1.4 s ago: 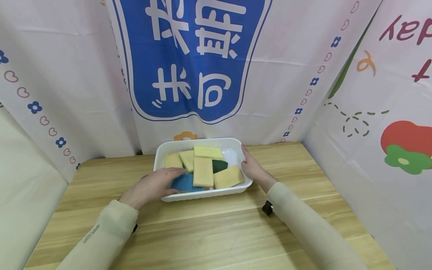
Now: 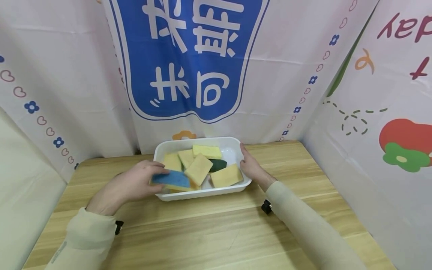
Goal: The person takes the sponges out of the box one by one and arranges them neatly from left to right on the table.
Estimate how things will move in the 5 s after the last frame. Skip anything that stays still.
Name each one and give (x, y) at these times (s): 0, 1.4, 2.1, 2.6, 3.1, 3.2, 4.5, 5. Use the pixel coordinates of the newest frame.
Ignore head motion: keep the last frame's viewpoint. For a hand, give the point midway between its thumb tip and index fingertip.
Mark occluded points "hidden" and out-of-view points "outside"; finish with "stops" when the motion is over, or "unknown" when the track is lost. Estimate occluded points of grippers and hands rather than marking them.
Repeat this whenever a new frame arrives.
blue-topped sponge: (171, 179) (151, 186) (153, 214) (152, 217) (153, 217) (153, 216) (159, 215) (159, 215)
left hand: (161, 181) (141, 190) (143, 217) (141, 221) (141, 224) (141, 224) (162, 185) (173, 172)

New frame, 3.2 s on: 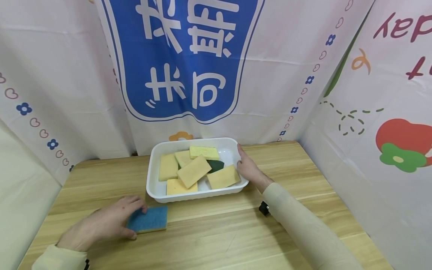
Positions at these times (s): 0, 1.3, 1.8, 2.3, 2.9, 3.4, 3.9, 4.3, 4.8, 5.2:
rectangular yellow sponge: (194, 172) (194, 172) (194, 172) (194, 172) (194, 172) (193, 171) (191, 177) (193, 189) (194, 203) (193, 209)
left hand: (136, 226) (158, 187) (169, 174) (177, 170) (179, 169) (178, 169) (177, 176) (178, 186) (179, 199) (179, 204)

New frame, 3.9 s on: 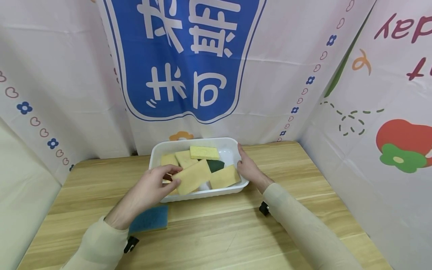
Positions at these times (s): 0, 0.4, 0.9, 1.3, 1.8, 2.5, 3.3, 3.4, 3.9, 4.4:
rectangular yellow sponge: (192, 177) (193, 188) (194, 203) (193, 209) (193, 216) (191, 214) (190, 218) (190, 217) (189, 212) (188, 213)
left hand: (177, 176) (178, 186) (180, 199) (180, 204) (181, 211) (176, 205) (186, 225) (186, 223) (185, 216) (186, 203)

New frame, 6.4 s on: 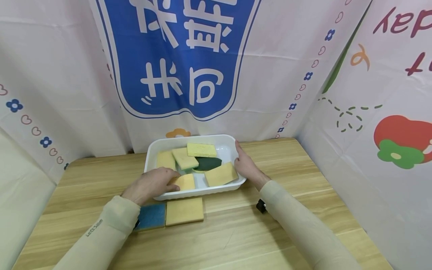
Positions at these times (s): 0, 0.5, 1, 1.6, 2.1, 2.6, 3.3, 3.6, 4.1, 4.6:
wavy-edged yellow sponge: (182, 182) (182, 182) (182, 183) (186, 180) (197, 178) (213, 193) (223, 209) (225, 213) stops
left hand: (175, 186) (175, 181) (176, 179) (179, 173) (189, 173) (205, 187) (217, 202) stops

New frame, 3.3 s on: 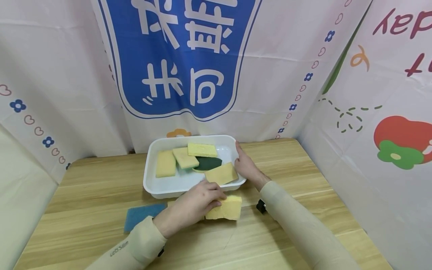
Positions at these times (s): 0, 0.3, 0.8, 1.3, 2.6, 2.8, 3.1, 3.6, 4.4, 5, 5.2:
left hand: (217, 202) (218, 206) (217, 202) (216, 203) (217, 216) (216, 214) (214, 203) (194, 182) (180, 169) (182, 166) (183, 164)

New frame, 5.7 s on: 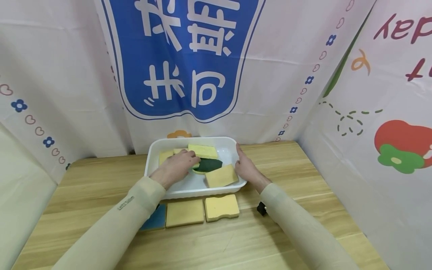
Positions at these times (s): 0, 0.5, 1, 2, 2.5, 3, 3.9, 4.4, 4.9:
yellow sponge with green backing: (188, 160) (189, 160) (189, 158) (189, 160) (195, 164) (207, 172) (248, 196) (257, 204) (261, 211)
left hand: (188, 164) (185, 163) (184, 159) (183, 162) (188, 165) (199, 173) (241, 199) (252, 207) (256, 212)

